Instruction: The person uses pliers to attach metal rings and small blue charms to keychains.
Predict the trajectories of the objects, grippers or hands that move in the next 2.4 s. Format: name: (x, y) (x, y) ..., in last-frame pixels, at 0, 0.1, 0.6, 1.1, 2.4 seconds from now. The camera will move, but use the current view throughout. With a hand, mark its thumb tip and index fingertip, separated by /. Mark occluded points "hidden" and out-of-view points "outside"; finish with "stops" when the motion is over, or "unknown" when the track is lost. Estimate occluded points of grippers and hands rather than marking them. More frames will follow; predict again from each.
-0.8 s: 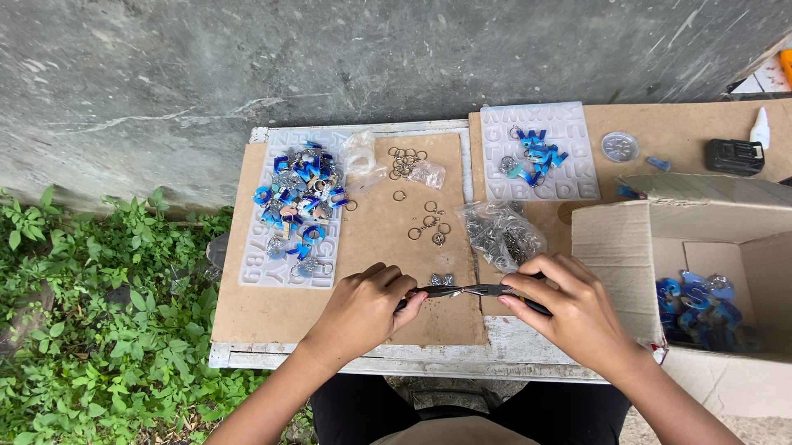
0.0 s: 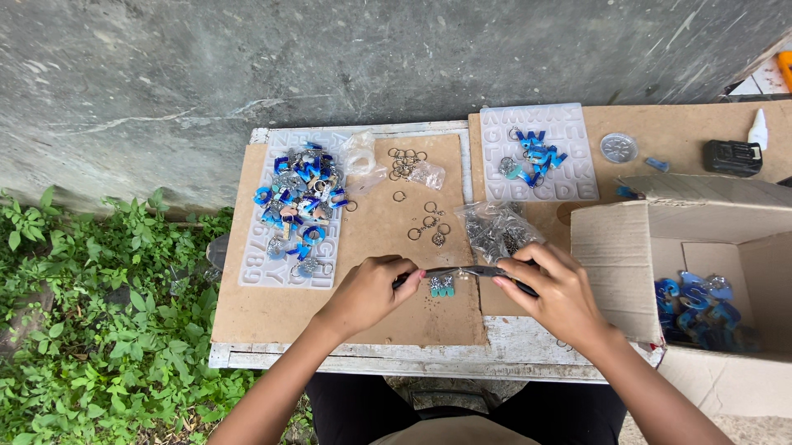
left hand: (420, 273)/(413, 284) (420, 269)/(412, 282) (415, 267)/(406, 287) (414, 273)/(407, 293) (423, 274)/(432, 272)

